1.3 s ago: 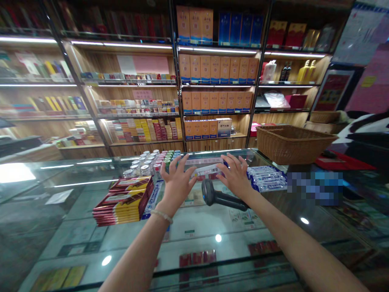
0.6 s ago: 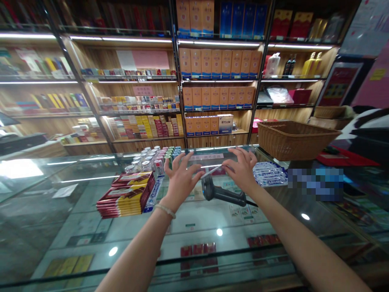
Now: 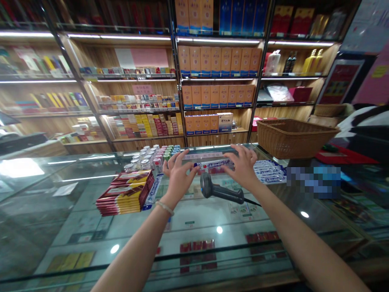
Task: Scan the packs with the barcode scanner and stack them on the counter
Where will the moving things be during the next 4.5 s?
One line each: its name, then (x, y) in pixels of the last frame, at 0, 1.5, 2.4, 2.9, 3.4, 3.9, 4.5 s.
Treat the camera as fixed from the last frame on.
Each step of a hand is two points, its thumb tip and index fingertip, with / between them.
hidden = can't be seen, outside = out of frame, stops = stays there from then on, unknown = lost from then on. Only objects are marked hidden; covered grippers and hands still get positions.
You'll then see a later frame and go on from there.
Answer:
blue and white candy stick pack: (213, 164) (231, 158) (272, 173) (272, 175) (271, 177) (271, 178) (275, 184)
left hand: (197, 167)/(195, 170) (214, 165)/(215, 156) (259, 177)/(258, 174) (259, 179)/(258, 177) (259, 181)/(257, 177) (260, 182)/(258, 174) (269, 172)/(267, 157)
right hand: (222, 164)/(224, 158) (245, 159)/(245, 152) (288, 172)/(286, 166) (284, 178)/(283, 171) (286, 179)/(282, 172) (285, 179)/(282, 172) (283, 177)/(280, 164)

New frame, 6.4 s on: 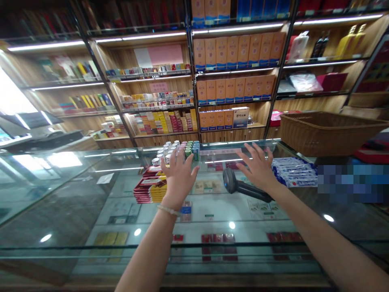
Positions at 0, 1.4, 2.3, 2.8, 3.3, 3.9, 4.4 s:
blue and white candy stick pack: hidden (185, 180) (201, 176) (201, 176) (208, 160) (225, 161) (231, 156)
left hand: (196, 167)/(193, 156) (182, 185)/(178, 175) (193, 185)/(189, 181) (187, 182)/(190, 182) (194, 168)/(195, 164) (210, 167)/(209, 162) (215, 162)/(216, 156)
right hand: (239, 163)/(236, 152) (191, 180)/(188, 173) (210, 175)/(207, 168) (209, 175)/(206, 171) (220, 161)/(219, 156) (236, 163)/(238, 157) (242, 160)/(242, 154)

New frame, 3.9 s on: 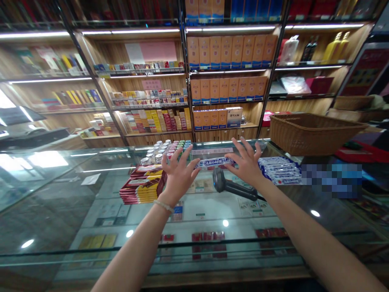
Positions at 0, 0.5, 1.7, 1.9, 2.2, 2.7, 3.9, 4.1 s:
left hand: (199, 168)/(198, 163) (204, 163)/(205, 157) (204, 167)/(207, 158) (206, 170)/(209, 162) (207, 171)/(209, 165) (202, 169)/(204, 165) (198, 167)/(199, 163) (197, 167)/(198, 163)
right hand: (225, 163)/(227, 157) (230, 160)/(231, 154) (228, 160)/(228, 163) (228, 160)/(228, 164) (228, 161)/(227, 164) (222, 168)/(223, 150) (224, 191)/(228, 182) (228, 190)/(229, 181)

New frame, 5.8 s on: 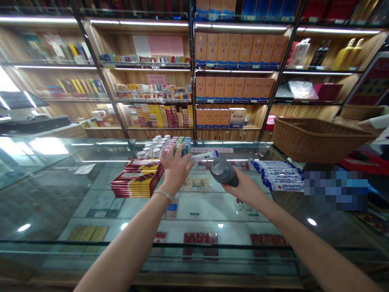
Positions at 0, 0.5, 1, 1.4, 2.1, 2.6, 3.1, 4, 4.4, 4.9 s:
blue and white candy stick pack: (204, 156) (203, 156) (204, 156) (205, 156) (205, 156) (207, 156) (211, 161) (213, 163) stops
dark gray handheld barcode scanner: (227, 174) (225, 174) (223, 178) (220, 183) (219, 186) (222, 187) stops
left hand: (192, 164)/(191, 158) (192, 164)/(192, 159) (192, 164)/(191, 158) (192, 164)/(192, 158) (193, 164)/(192, 158) (194, 164)/(194, 158) (200, 166)/(200, 160) (202, 163)/(201, 165) (200, 162)/(200, 165) (201, 165)/(202, 157)
right hand: (222, 186)/(222, 173) (226, 183)/(225, 171) (224, 184)/(225, 175) (219, 191)/(221, 181) (217, 195)/(220, 183) (221, 161)/(223, 154) (221, 164)/(221, 159) (222, 164)/(222, 163) (221, 165)/(222, 158) (222, 165)/(223, 159)

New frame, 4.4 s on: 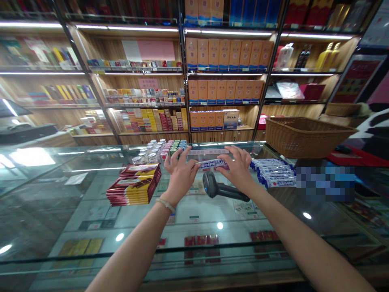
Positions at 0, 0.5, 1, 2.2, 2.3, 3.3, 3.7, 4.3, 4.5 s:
blue and white candy stick pack: (211, 164) (212, 163) (211, 163) (210, 163) (210, 160) (259, 154) (277, 164) (282, 174) (283, 176)
left hand: (198, 164)/(198, 167) (198, 167)/(199, 160) (199, 169)/(198, 162) (198, 168)/(198, 163) (198, 166)/(198, 160) (251, 161)/(250, 154) (269, 169)/(269, 162) (273, 180)/(274, 174) (272, 181)/(274, 177)
right hand: (218, 166)/(219, 159) (219, 166)/(219, 160) (219, 166)/(219, 159) (223, 164)/(223, 159) (223, 162)/(223, 157) (278, 156)/(277, 150) (297, 165)/(296, 160) (301, 178)/(299, 172) (300, 180)/(299, 174)

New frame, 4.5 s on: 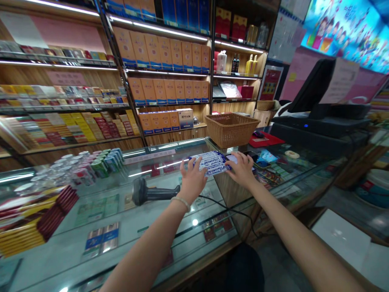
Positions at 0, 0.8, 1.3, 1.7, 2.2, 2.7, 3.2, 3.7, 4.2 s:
left hand: (205, 177)/(207, 173) (205, 178)/(208, 172) (206, 178)/(207, 170) (207, 178)/(208, 171) (208, 177)/(208, 169) (211, 174)/(207, 160) (205, 168)/(204, 156) (158, 171)/(159, 158) (119, 187)/(121, 174)
right hand: (227, 170)/(226, 165) (228, 170)/(226, 166) (228, 170)/(226, 165) (228, 169)/(226, 165) (227, 170)/(226, 165) (223, 171)/(222, 158) (218, 167)/(215, 158) (185, 165)/(183, 157) (155, 172)/(155, 163)

